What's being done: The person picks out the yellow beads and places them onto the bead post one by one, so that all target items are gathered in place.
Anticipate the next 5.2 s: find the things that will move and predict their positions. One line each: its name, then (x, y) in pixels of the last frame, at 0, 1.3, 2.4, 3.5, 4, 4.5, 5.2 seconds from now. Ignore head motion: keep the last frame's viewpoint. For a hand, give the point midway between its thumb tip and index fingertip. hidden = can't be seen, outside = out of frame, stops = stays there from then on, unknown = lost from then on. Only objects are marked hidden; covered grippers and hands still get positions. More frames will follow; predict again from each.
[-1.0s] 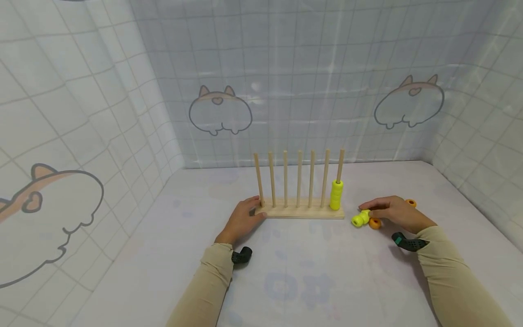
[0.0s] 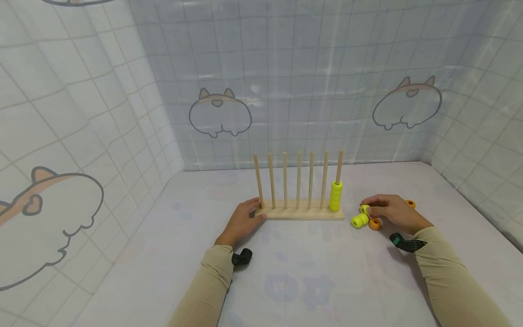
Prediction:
yellow bead: (364, 209) (366, 200) (364, 196) (358, 188) (359, 182) (357, 174) (351, 168)
right hand: (359, 208) (360, 200) (357, 195) (352, 186) (351, 181) (349, 172) (343, 166)

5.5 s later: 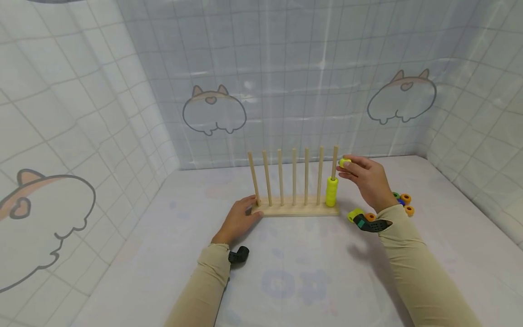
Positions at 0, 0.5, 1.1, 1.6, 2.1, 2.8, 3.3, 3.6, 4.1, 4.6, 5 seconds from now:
yellow bead: (345, 163) (342, 155) (341, 150) (341, 145) (340, 140) (338, 141) (336, 144) (335, 156) (333, 176) stops
right hand: (337, 160) (336, 153) (334, 148) (335, 141) (334, 137) (331, 138) (330, 141) (331, 142) (342, 160) (348, 181) (350, 195)

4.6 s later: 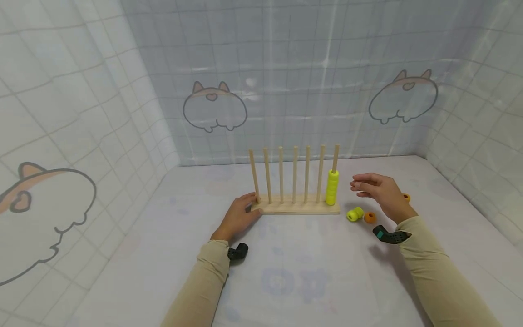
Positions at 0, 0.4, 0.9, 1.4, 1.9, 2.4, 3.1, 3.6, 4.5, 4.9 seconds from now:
yellow bead: (358, 213) (358, 213) (358, 213) (357, 212) (358, 212) (358, 212) (359, 209) (360, 202) (365, 192) (362, 191)
right hand: (349, 181) (350, 194) (351, 204) (351, 211) (351, 213) (351, 212) (351, 208) (353, 200) (356, 192) (355, 190)

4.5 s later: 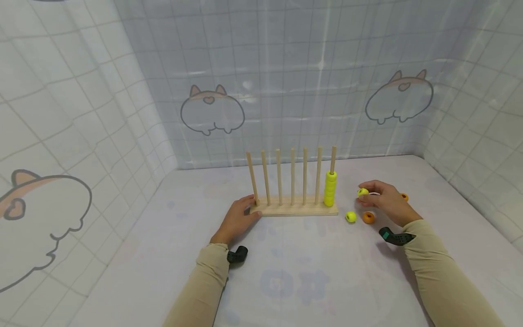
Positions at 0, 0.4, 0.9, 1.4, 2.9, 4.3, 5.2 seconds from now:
yellow bead: (363, 193) (360, 192) (358, 189) (358, 187) (350, 173) (341, 147) (338, 141)
right hand: (354, 193) (353, 190) (352, 187) (351, 186) (342, 172) (334, 145) (333, 138)

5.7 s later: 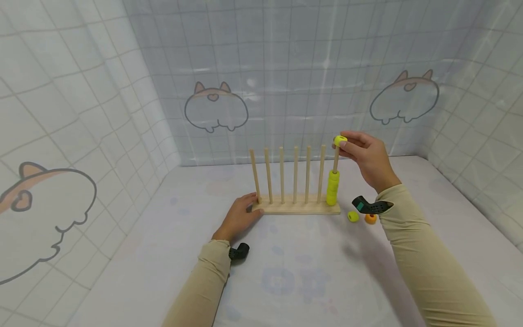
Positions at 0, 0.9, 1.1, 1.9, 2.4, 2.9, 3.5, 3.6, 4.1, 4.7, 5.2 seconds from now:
yellow bead: (340, 140) (335, 169) stops
right hand: (334, 139) (332, 144) (335, 148) (346, 175) (349, 188) (348, 201) (347, 211) (346, 212) (345, 215) (345, 217) (345, 209)

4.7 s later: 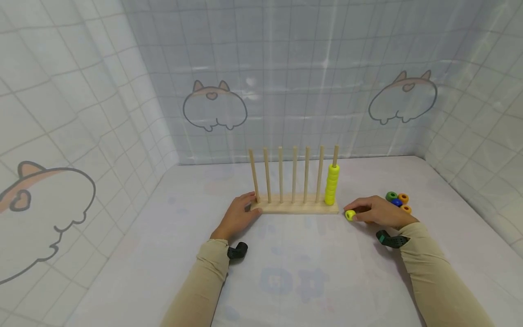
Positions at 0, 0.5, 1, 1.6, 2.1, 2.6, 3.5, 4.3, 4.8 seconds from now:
yellow bead: (350, 215) (349, 210) (350, 205) (356, 199) (356, 198) (354, 196) (351, 192) (351, 189) (347, 188)
right hand: (343, 216) (343, 209) (344, 203) (348, 194) (348, 195) (346, 194) (343, 190) (343, 187) (341, 184)

